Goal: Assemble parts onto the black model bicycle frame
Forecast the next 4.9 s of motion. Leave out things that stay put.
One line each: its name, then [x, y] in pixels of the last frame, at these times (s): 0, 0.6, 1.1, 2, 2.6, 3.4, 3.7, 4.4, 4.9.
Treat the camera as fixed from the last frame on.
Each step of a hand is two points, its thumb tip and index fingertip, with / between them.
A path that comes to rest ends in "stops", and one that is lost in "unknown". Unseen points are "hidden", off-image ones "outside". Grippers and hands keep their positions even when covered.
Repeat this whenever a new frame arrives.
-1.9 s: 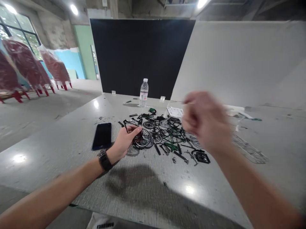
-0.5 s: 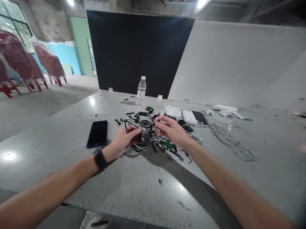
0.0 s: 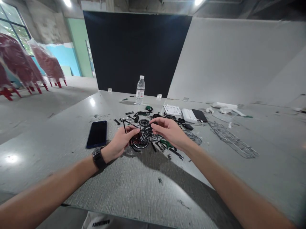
black model bicycle frame with wheel: [138, 137] [136, 135] [137, 136] [140, 141] [140, 141] [140, 140] [137, 138] [136, 137] [133, 133]
left hand: [142, 129]/[140, 131] [139, 126]/[136, 128] [140, 127]/[138, 129] [144, 131]/[143, 133] [145, 131]/[145, 134] [147, 136]/[143, 132] [145, 132]/[142, 129] [142, 131]/[137, 128] [139, 125]/[134, 124]
right hand: [151, 124]/[149, 124] [146, 131]/[144, 133] [148, 130]/[146, 132] [142, 132]/[143, 128] [140, 132]/[143, 128] [146, 127]/[142, 127] [144, 132]/[141, 128] [143, 134]/[143, 132] [142, 135]/[141, 132]

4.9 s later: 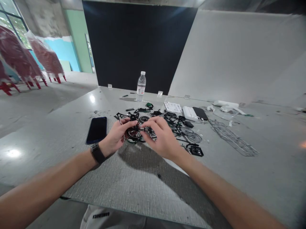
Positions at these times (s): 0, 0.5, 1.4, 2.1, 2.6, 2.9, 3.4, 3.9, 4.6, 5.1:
black model bicycle frame with wheel: [133, 129] [129, 128] [130, 128] [130, 126] [130, 120] stops
left hand: [139, 121]/[134, 120] [135, 120]/[133, 120] [137, 122]/[134, 122] [139, 121]/[134, 121] [140, 122]/[135, 122] [141, 122]/[135, 123] [141, 123]/[136, 124] [142, 123]/[138, 126] stops
right hand: [143, 131]/[142, 128] [129, 139]/[128, 137] [129, 139]/[128, 136] [127, 139]/[126, 135] [127, 137]/[127, 137] [131, 137]/[128, 136] [132, 135]/[128, 140] [131, 140]/[125, 140] [130, 137]/[128, 139] [132, 137]/[130, 138]

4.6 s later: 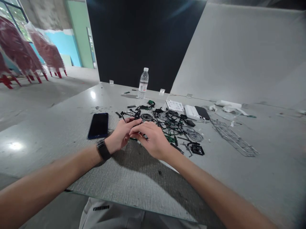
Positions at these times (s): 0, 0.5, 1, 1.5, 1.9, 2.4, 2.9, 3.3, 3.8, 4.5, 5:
black model bicycle frame with wheel: [133, 117] [134, 117] [134, 118] [135, 123] [135, 122] [136, 122] [134, 118] [135, 120] stops
left hand: [143, 119]/[139, 121] [144, 120]/[140, 123] [143, 120]/[139, 122] [140, 116]/[135, 120] [138, 116]/[135, 117] [139, 115]/[136, 117] [138, 112]/[135, 114] [138, 112]/[133, 114] [138, 111]/[133, 115] [141, 114]/[136, 117] [139, 111]/[135, 115]
right hand: [133, 134]/[130, 135] [134, 134]/[133, 134] [139, 131]/[134, 132] [141, 143]/[138, 144] [135, 151]/[139, 149] [141, 147]/[134, 144] [125, 140]/[132, 142] [128, 139]/[136, 142] [134, 135]/[143, 140] [130, 138]/[137, 143] [134, 137]/[128, 141]

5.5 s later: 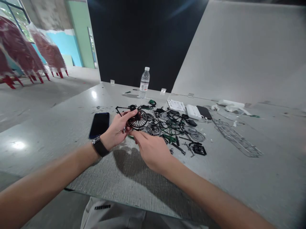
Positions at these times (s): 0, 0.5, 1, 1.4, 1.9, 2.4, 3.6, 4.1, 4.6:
right hand: [139, 141]/[130, 133] [137, 139]/[131, 136] [137, 136]/[131, 138] [136, 134]/[135, 136] [136, 132]/[141, 136] [136, 130]/[143, 135] [138, 131]/[148, 134] [152, 126]/[150, 121] [157, 131]/[154, 132]

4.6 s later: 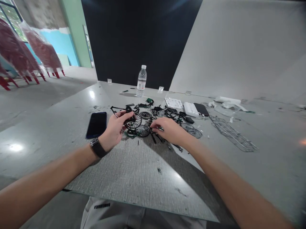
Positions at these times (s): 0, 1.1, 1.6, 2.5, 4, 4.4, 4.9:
black model bicycle frame with wheel: [131, 120] [127, 116] [131, 119] [134, 124] [138, 127] [136, 126] [136, 125]
left hand: [135, 112]/[130, 112] [131, 109]/[125, 109] [136, 112]/[131, 112] [139, 116]/[133, 115] [145, 120]/[143, 118] [143, 118]/[140, 117] [142, 117]/[140, 116]
right hand: [154, 129]/[152, 130] [141, 121]/[142, 122] [149, 111]/[144, 108] [147, 117]/[147, 119] [143, 125]/[144, 123] [142, 126]/[143, 124] [141, 127]/[142, 124]

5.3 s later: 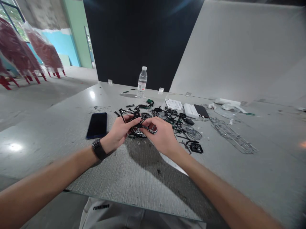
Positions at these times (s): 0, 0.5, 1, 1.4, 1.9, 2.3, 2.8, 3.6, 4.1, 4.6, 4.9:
right hand: [142, 128]/[143, 126] [143, 128]/[144, 127] [143, 128]/[144, 128] [143, 128]/[143, 127] [135, 135]/[137, 139] [135, 133]/[138, 138] [139, 127]/[144, 132] [138, 128]/[145, 127] [137, 129]/[144, 126] [136, 129]/[144, 127] [140, 127]/[143, 126]

